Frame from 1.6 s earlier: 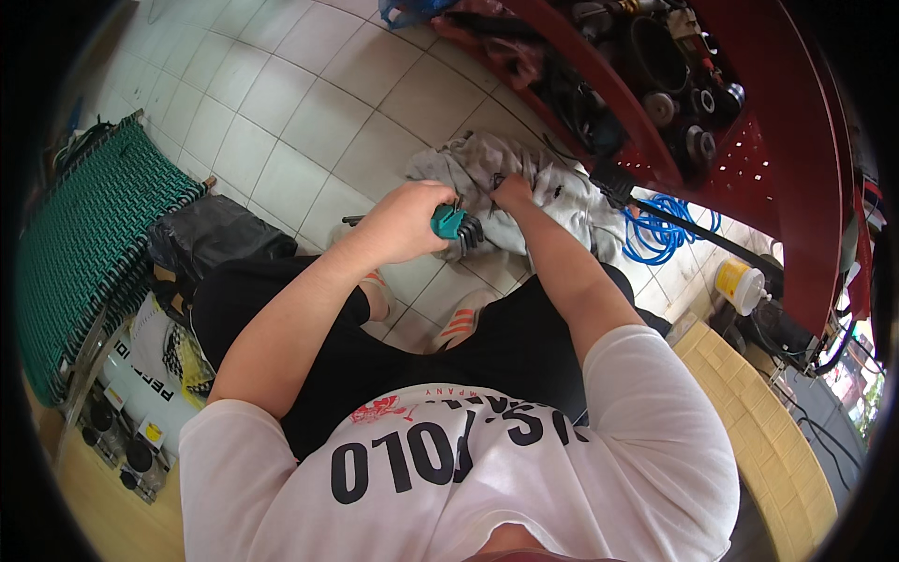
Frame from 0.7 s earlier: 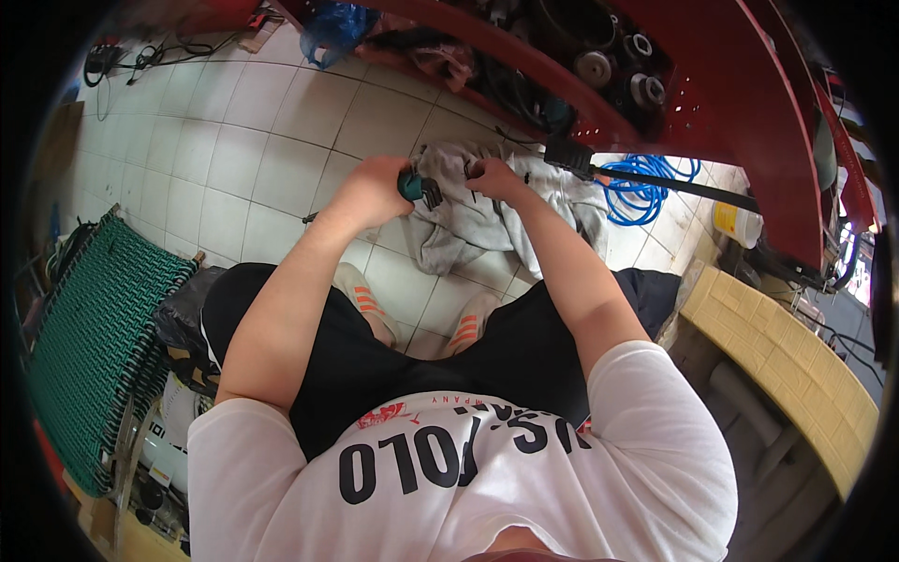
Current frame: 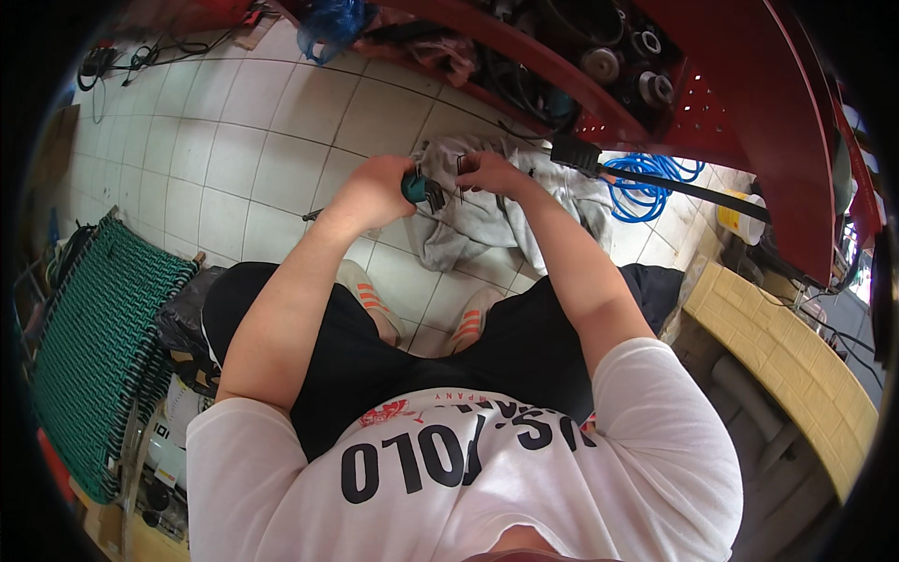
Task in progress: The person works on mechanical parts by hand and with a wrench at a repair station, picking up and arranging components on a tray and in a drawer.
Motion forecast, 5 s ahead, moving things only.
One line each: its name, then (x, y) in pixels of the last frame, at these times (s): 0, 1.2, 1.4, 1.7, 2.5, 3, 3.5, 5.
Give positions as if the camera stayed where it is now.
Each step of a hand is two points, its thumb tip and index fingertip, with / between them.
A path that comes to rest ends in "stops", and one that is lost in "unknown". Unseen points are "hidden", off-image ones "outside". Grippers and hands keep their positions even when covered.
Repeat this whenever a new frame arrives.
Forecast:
hex key set in teal holder: (417, 187) (431, 155) (431, 152) (432, 151) (441, 158) (441, 162) (439, 158) (447, 172)
long dark hex key: (462, 171) (487, 120) (484, 122) (489, 122) (493, 126) (483, 129) (500, 132) (533, 144)
left hand: (409, 209)/(409, 180) (440, 173)/(427, 145) (448, 169)/(430, 140) (449, 169)/(432, 138) (453, 176)/(439, 145) (457, 183)/(443, 149) (448, 176)/(438, 142) (456, 198)/(444, 165)
right hand: (458, 182)/(458, 178) (472, 131)/(473, 130) (469, 134)/(468, 134) (475, 135)/(475, 134) (474, 143)/(471, 140) (466, 149)/(462, 146) (500, 129)/(499, 133) (537, 119)/(520, 135)

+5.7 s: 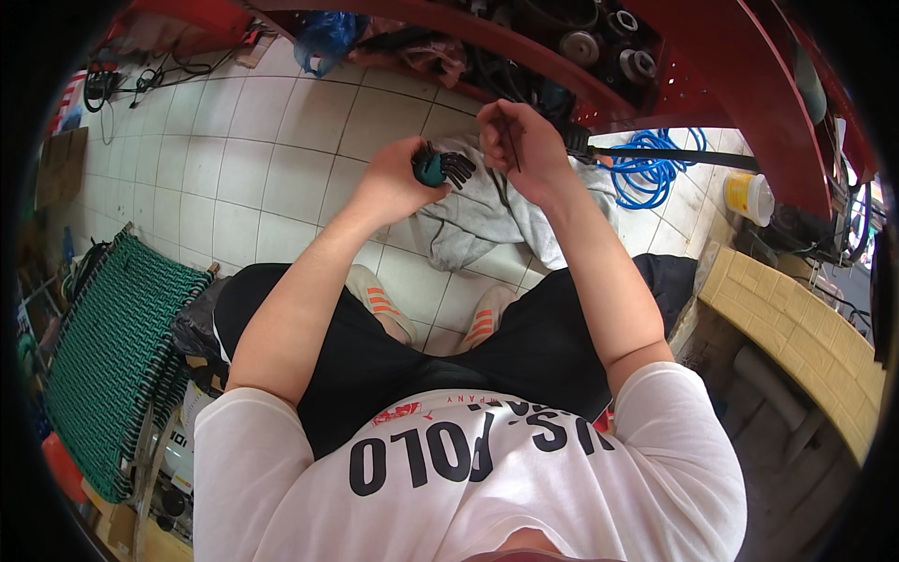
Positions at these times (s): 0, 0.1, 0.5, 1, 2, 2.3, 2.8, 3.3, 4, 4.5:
hex key set in teal holder: (434, 167) (433, 166) (435, 165) (438, 166) (433, 160) (433, 156) (430, 154) (428, 154) (421, 149) (430, 150)
long dark hex key: (510, 140) (502, 132) (462, 130) (461, 135) (455, 128) (457, 126) (458, 124) (449, 133) hidden hidden
left hand: (446, 189)/(429, 162) (445, 188)/(428, 161) (447, 185)/(428, 160) (451, 188)/(436, 163) (449, 182)/(433, 156) (447, 178)/(434, 147) (439, 171)/(428, 141) (438, 171)/(426, 141) (431, 160)/(416, 144) (431, 155)/(423, 144)
right hand: (504, 105)/(482, 118) (503, 101)/(475, 110) (472, 122)/(453, 129) (469, 127)/(453, 135) (460, 131)/(445, 135) (460, 127)/(447, 121) (476, 115)/(478, 111) (449, 136)/(457, 136) (421, 171)/(432, 157) (428, 160)/(440, 155)

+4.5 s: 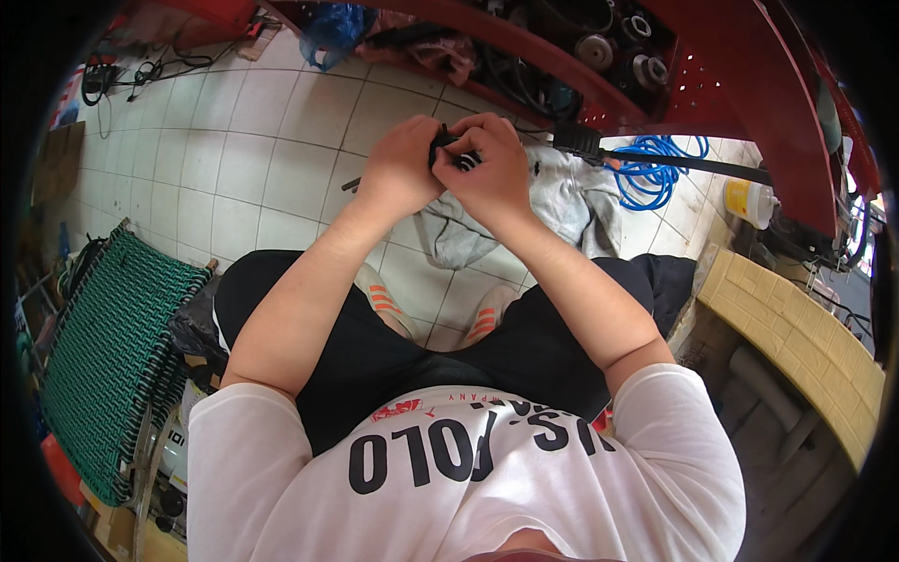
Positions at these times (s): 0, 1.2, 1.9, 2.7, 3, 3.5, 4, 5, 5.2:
hex key set in teal holder: (444, 149) (399, 137) (418, 126) (421, 130) (424, 131) (428, 134) (438, 146) (450, 176) (445, 181)
small thin hex key: hidden (445, 153) (470, 112) (461, 114) (463, 113) (449, 116) hidden hidden hidden
left hand: (444, 154)/(437, 143) (420, 156)/(391, 105) (436, 147)/(414, 96) (443, 151)/(432, 96) (444, 151)/(435, 98) (451, 157)/(443, 102) (451, 170)/(452, 108) (445, 199)/(459, 118) (445, 205)/(456, 119)
right hand: (443, 159)/(455, 154) (438, 159)/(446, 158) (479, 113)/(487, 107) (451, 125)/(459, 117) (452, 123)/(459, 117) (446, 142)/(451, 131) (464, 135)/(461, 125) (442, 170)/(456, 161) (436, 176)/(453, 164)

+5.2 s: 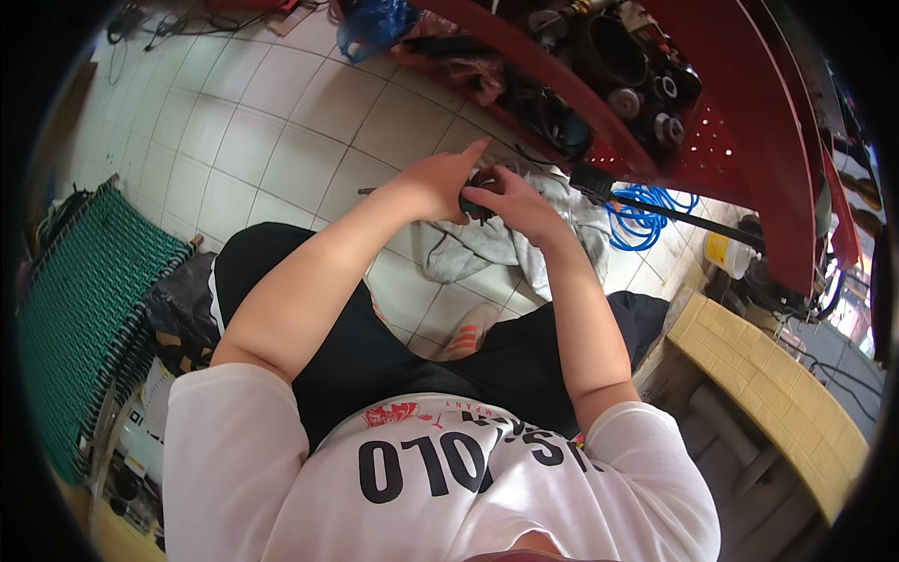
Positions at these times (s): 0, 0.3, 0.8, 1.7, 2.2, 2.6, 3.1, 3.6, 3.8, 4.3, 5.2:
hex key set in teal holder: (475, 200) (475, 178) (455, 96) outside outside outside hidden hidden hidden hidden hidden
left hand: (461, 221)/(487, 141) (473, 201)/(467, 123) (500, 105)/(449, 73) (496, 86)/(491, 96) (504, 104)/(496, 108) (493, 116)/(475, 103) (355, 247)/(353, 213) (291, 332)/(304, 300) (287, 383)/(305, 348) (366, 495)/(381, 461) outside/(254, 545)
right hand: (463, 193)/(475, 183) (471, 205)/(481, 162) (451, 158)/(450, 143) outside outside (486, 75)/(505, 49) (603, 317)/(617, 299) (586, 372)/(594, 352) (575, 412)/(579, 389) (491, 476)/(496, 456) outside/(568, 560)

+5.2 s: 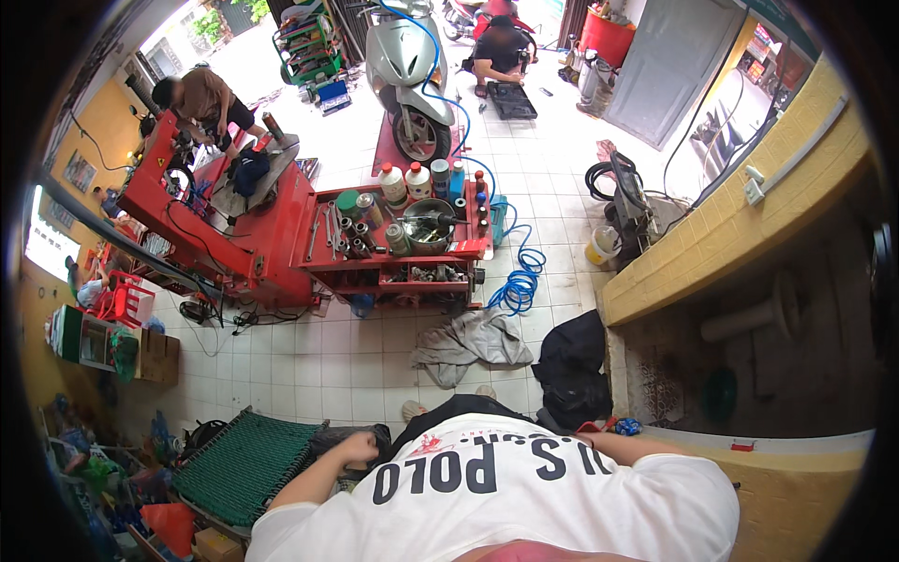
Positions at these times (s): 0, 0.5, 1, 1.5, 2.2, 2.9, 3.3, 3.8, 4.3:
brown-handled screwdriver: (482, 212) (482, 212) (482, 212) (482, 212) (482, 212) (482, 212) (482, 212) (477, 216) (482, 186)
left hand: (380, 451)/(375, 447) (387, 482)/(383, 481) (381, 486)/(379, 484) (392, 496)/(389, 494) (447, 310)/(443, 306) (394, 364)/(392, 363) (483, 249)/(473, 241) (483, 235)/(471, 233) (479, 215)/(467, 220)
right hand: (563, 456)/(567, 452) (561, 472)/(566, 470) (549, 464)/(557, 461) (562, 432)/(568, 429) (512, 292)/(514, 295) (521, 257)/(521, 261) (487, 220)/(478, 211) (480, 225)/(471, 216) (481, 197)/(477, 187)

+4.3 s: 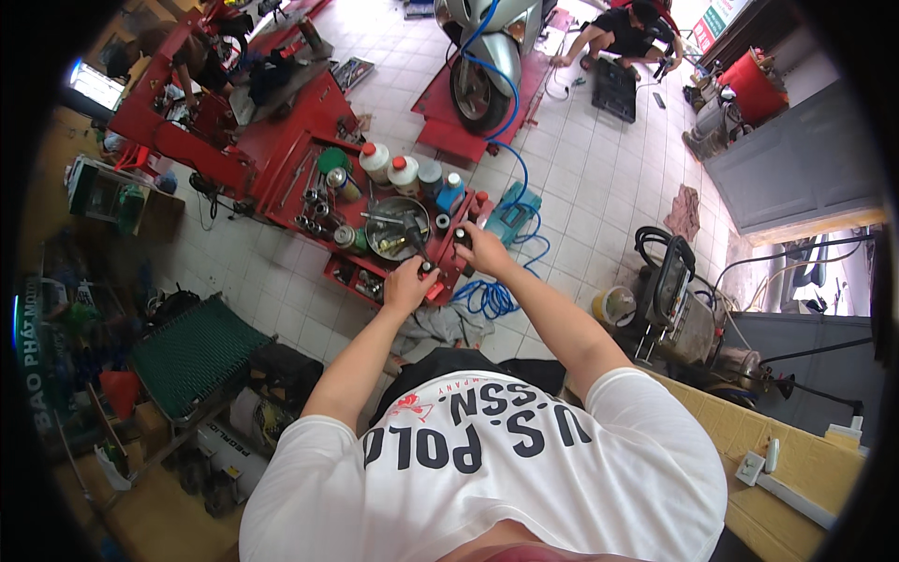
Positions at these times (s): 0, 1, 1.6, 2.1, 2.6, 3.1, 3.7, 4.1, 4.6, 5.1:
brown-handled screwdriver: (426, 268) (392, 235) (378, 227) (379, 250) (390, 249) (414, 223) (366, 256) (362, 272) (382, 241) (380, 246)
brown-handled screwdriver: (461, 236) (414, 229) (395, 218) (396, 239) (405, 241) (432, 218) (380, 249) (378, 264) (399, 236) (398, 242)
blue-handled screwdriver: (467, 231) (467, 231) (467, 231) (468, 229) (473, 202) (448, 206) (394, 239) (390, 255) (418, 230) (411, 233)
red-handled screwdriver: (483, 211) (483, 211) (483, 211) (483, 211) hidden hidden (474, 209) (474, 204) (458, 207) (429, 233)
left hand: (439, 271)/(424, 269) (402, 254)/(397, 222) (418, 232)/(392, 219) (411, 252)/(392, 242) (417, 257)/(403, 245) (444, 237)/(425, 219) (398, 264)/(380, 254) (393, 278)/(376, 269) (416, 257)/(405, 238) (414, 263)/(408, 250)
right hand: (457, 246)/(461, 228) (418, 249)/(414, 214) (446, 197)/(443, 190) (461, 236)/(471, 225) (465, 209)/(475, 194) (443, 215)/(450, 203) (467, 218)/(480, 205) (469, 208)/(479, 201) (447, 222)/(461, 210) (418, 244)/(432, 237)

